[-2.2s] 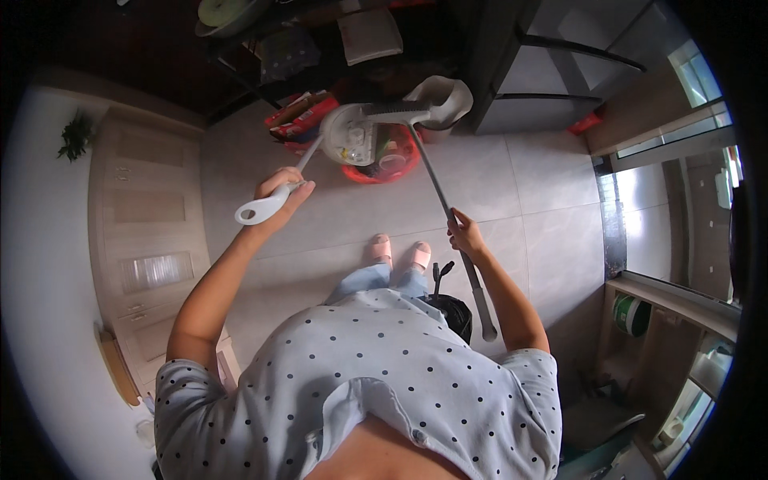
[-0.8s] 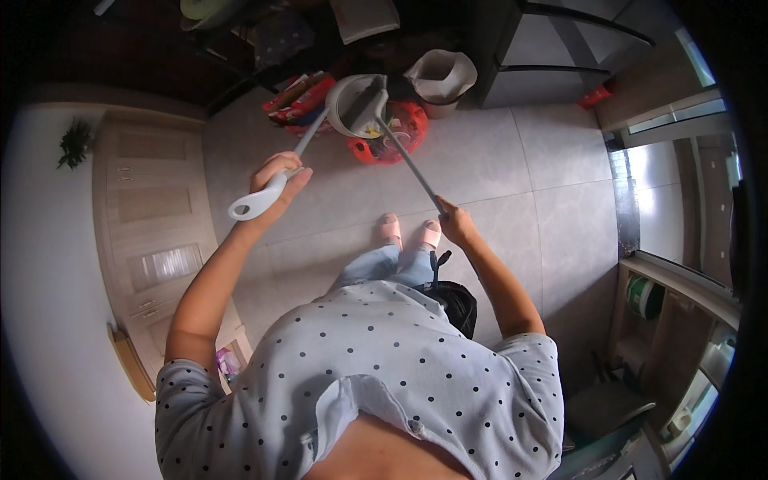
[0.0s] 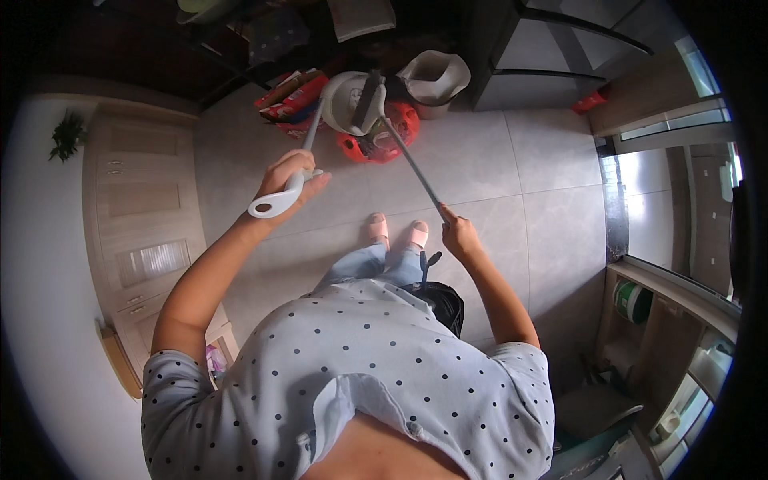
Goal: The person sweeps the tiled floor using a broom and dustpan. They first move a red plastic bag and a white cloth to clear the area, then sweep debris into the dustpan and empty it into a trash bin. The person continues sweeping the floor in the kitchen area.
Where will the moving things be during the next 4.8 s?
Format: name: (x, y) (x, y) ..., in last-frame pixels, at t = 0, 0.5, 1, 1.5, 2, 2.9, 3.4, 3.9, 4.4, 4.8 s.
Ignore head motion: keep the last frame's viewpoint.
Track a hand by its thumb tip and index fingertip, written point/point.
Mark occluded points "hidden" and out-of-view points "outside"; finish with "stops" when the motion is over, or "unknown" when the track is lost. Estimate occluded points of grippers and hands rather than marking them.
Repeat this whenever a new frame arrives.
white long-handled dustpan: (347, 103) (346, 103) (346, 107) (327, 108) (342, 143) (420, 203) (366, 231) (314, 224) (392, 206) (473, 198)
grey and white broom: (414, 167) (415, 173) (430, 179) (438, 183) (465, 226) (405, 319) (394, 325) (379, 332) (411, 348) (472, 354)
left hand: (325, 179)/(308, 174) (327, 175)/(309, 169) (325, 173)/(306, 169) (296, 164)/(286, 165) (142, 172)/(168, 178) (373, 236)/(381, 224) (310, 283)/(313, 270) (273, 269)/(272, 260) (340, 221)/(343, 217) (463, 165)/(461, 164)
right hand: (449, 228)/(445, 206) (449, 230)/(446, 209) (455, 234)/(452, 214) (466, 242)/(463, 221) (476, 285)/(482, 269) (389, 365)/(383, 365) (418, 380)/(414, 380) (384, 375)/(384, 368) (405, 365)/(402, 362) (475, 356)/(472, 359)

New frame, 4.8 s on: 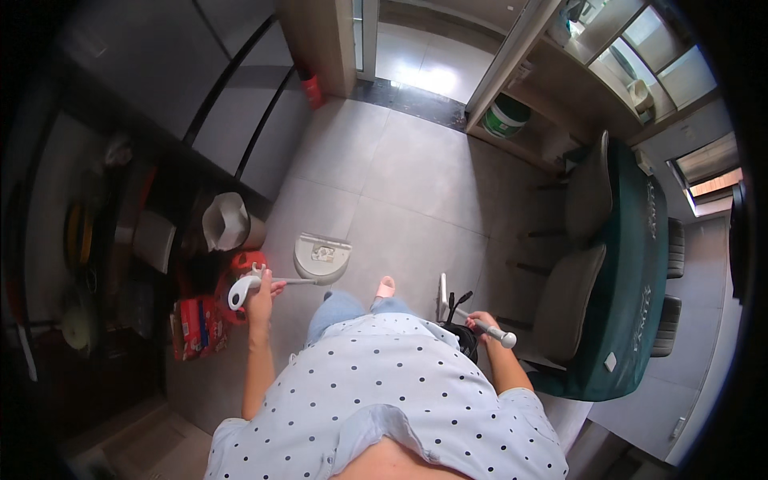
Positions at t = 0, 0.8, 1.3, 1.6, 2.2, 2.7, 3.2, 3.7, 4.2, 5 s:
white long-handled dustpan: (322, 258) (360, 123) (405, 58) (411, 47) (403, 42) (397, 44) (398, 52) stops
grey and white broom: (466, 316) (472, 125) (471, 62) (473, 40) (485, 26) (494, 20) (495, 10) (496, 16) (495, 8) (465, 6)
left hand: (267, 272)/(269, 270) (347, 64)/(345, 66) (388, 2)/(386, 5) outside outside/(398, 1) (392, 7)/(387, 11) (386, 15)/(384, 21) outside outside outside
right hand: (470, 313)/(470, 317) (485, 136)/(484, 137) (476, 65)/(477, 66) (478, 42)/(477, 43) (490, 27)/(490, 27) (496, 20)/(496, 21) (497, 11)/(498, 10) (497, 17)/(496, 16) (494, 8)/(493, 7) (465, 4)/(464, 8)

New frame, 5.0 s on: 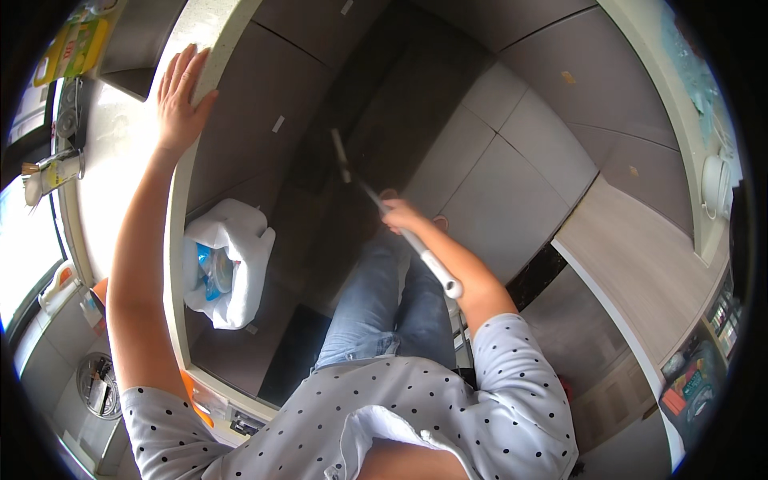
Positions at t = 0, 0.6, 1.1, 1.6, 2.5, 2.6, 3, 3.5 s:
grey and white broom: (383, 206) (387, 197) (413, 178) (462, 196) (461, 158) (429, 133) (501, 168) (489, 148)
left hand: (210, 89)/(206, 51) (212, 74)/(208, 36) (233, 47)/(227, 6) (233, 41)/(230, 5) (237, 23)/outside stops
right hand: (389, 220)/(383, 205) (398, 212)/(397, 195) (415, 193)/(424, 177) (461, 212)/(469, 199) (461, 173)/(462, 161) (430, 144)/(431, 135) (500, 179)/(504, 170) (484, 151)/(487, 148)

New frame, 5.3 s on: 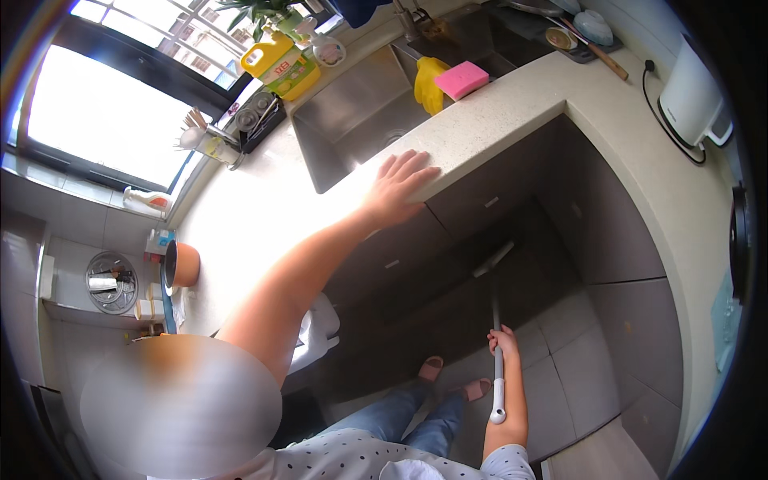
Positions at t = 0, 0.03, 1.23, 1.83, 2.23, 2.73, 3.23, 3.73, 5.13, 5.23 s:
grey and white broom: (497, 322) (497, 321) (497, 353) (476, 358) (487, 369) (504, 400) (491, 397) (497, 392) (530, 353) (526, 344)
left hand: (419, 205)/(437, 169) (419, 204)/(437, 168) (417, 199)/(435, 169) (421, 194)/(440, 166) (417, 195)/(435, 167) (418, 192)/(435, 166) (418, 193)/(434, 167) (416, 191)/(435, 163) stops
right hand: (492, 329)/(494, 328) (492, 329)/(494, 328) (493, 361)/(503, 356) (473, 366)/(484, 356) (479, 389)/(491, 375) (493, 410)/(505, 402) (480, 410)/(491, 399) (489, 401)/(500, 392) (528, 363)/(536, 356) (527, 354)/(534, 349)

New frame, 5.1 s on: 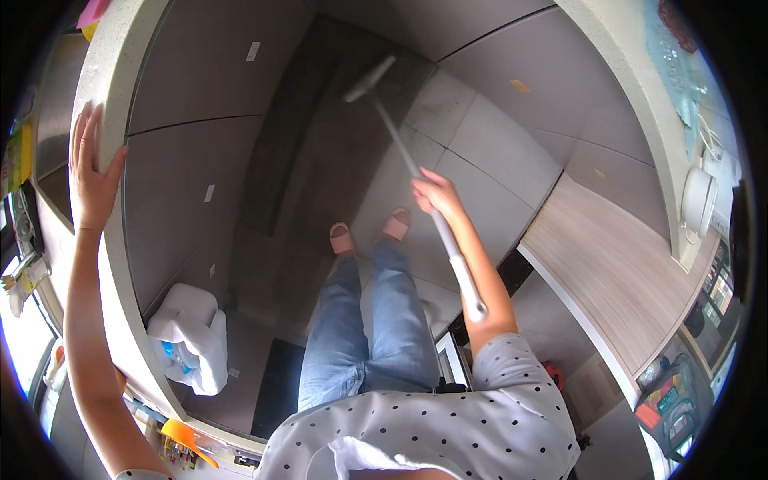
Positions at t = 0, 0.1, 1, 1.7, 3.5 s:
grey and white broom: (415, 172) (403, 164) (374, 194) (387, 259) (320, 320)
left hand: (117, 144)/(102, 105) (118, 142)/(103, 105) (119, 143)/(102, 106) (125, 148)/(97, 98) (134, 307)/(89, 263)
right hand: (420, 185)/(426, 170) (411, 176)/(418, 162) (376, 209)/(382, 190) (393, 283)/(395, 260) (319, 330)/(319, 313)

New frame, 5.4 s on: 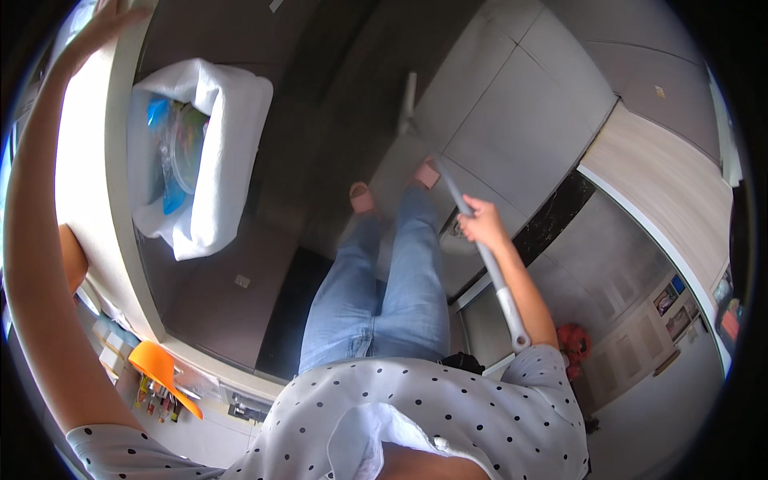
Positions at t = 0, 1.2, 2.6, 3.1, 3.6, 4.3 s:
grey and white broom: (460, 202) (440, 202) (417, 215) (354, 270) (335, 268) (338, 248)
right hand: (455, 214)/(456, 193) (447, 224)/(448, 202) (427, 227)/(422, 208) (362, 273)/(356, 262) (343, 269)/(339, 256) (337, 257)/(335, 241)

